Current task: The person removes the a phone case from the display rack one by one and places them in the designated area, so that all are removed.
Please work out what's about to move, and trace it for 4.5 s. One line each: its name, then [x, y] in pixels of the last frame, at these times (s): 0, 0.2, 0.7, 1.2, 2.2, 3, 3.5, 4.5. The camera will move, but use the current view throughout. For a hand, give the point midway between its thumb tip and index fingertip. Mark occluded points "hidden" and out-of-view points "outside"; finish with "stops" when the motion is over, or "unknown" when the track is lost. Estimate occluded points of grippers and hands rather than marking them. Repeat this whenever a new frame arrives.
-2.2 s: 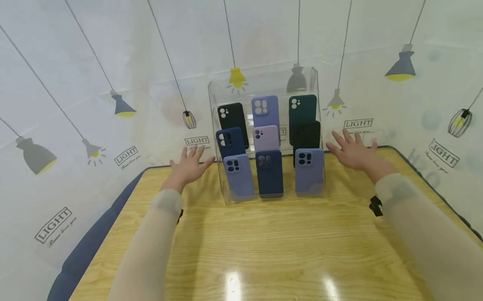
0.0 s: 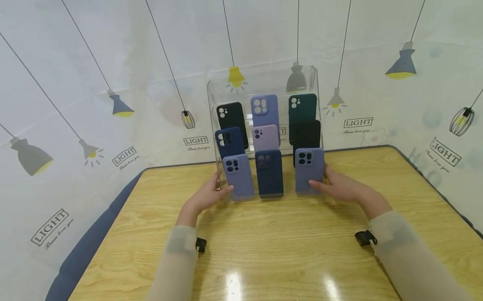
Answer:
periwinkle phone case: [309, 171] [309, 171] [309, 171] [309, 171] [303, 172] [305, 163] [305, 157] [253, 212]
right hand: [312, 169] [312, 168] [312, 165] [315, 154] [306, 161] [312, 154] [317, 147] [260, 190]

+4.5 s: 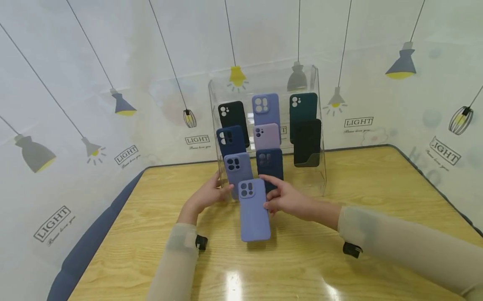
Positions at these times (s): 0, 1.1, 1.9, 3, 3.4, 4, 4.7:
periwinkle phone case: [254, 210] [240, 228] [233, 235] [230, 239] stops
right hand: [261, 188] [248, 206] [242, 213] [241, 200] [255, 167] [272, 156] [274, 162]

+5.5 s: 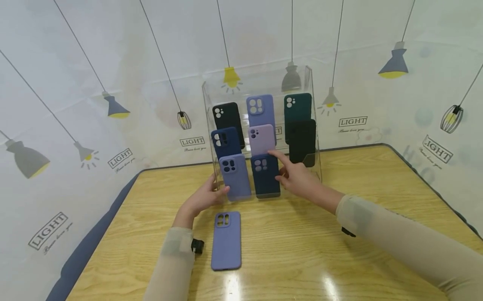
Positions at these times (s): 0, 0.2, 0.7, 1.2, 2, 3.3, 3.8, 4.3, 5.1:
navy blue phone case: [266, 175] [265, 175] [264, 169] [264, 166] [257, 184] [256, 227] [256, 234] [256, 236] [255, 238]
right hand: [271, 164] [271, 164] [269, 160] [270, 156] [265, 167] [260, 205] [260, 210] stops

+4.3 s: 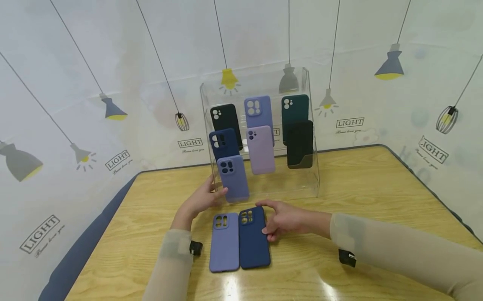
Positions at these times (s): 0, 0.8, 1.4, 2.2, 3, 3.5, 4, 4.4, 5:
right hand: [259, 214] [259, 214] [259, 208] [250, 191] [240, 170] [241, 168] stops

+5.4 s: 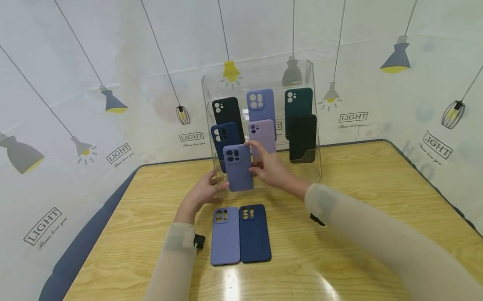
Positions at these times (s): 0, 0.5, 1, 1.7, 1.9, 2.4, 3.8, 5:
periwinkle phone case: [239, 167] [243, 163] [252, 168] [256, 181] [259, 187] [271, 205] [283, 230] [283, 230]
right hand: [248, 157] [253, 151] [262, 155] [267, 165] [269, 170] [278, 186] [287, 207] [287, 208]

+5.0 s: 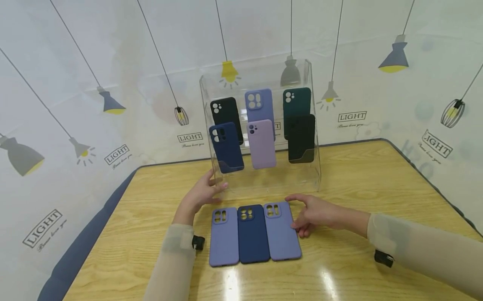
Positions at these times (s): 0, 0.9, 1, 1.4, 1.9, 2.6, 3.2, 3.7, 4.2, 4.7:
black phone case: [301, 139] [301, 139] [301, 139] [301, 139] [301, 139] [301, 139] [300, 139] [296, 141] [296, 141] [297, 129]
right hand: [286, 208] [286, 186] [286, 180] [287, 157] [294, 142] [310, 125] [306, 128] [303, 129] [300, 130] [305, 118]

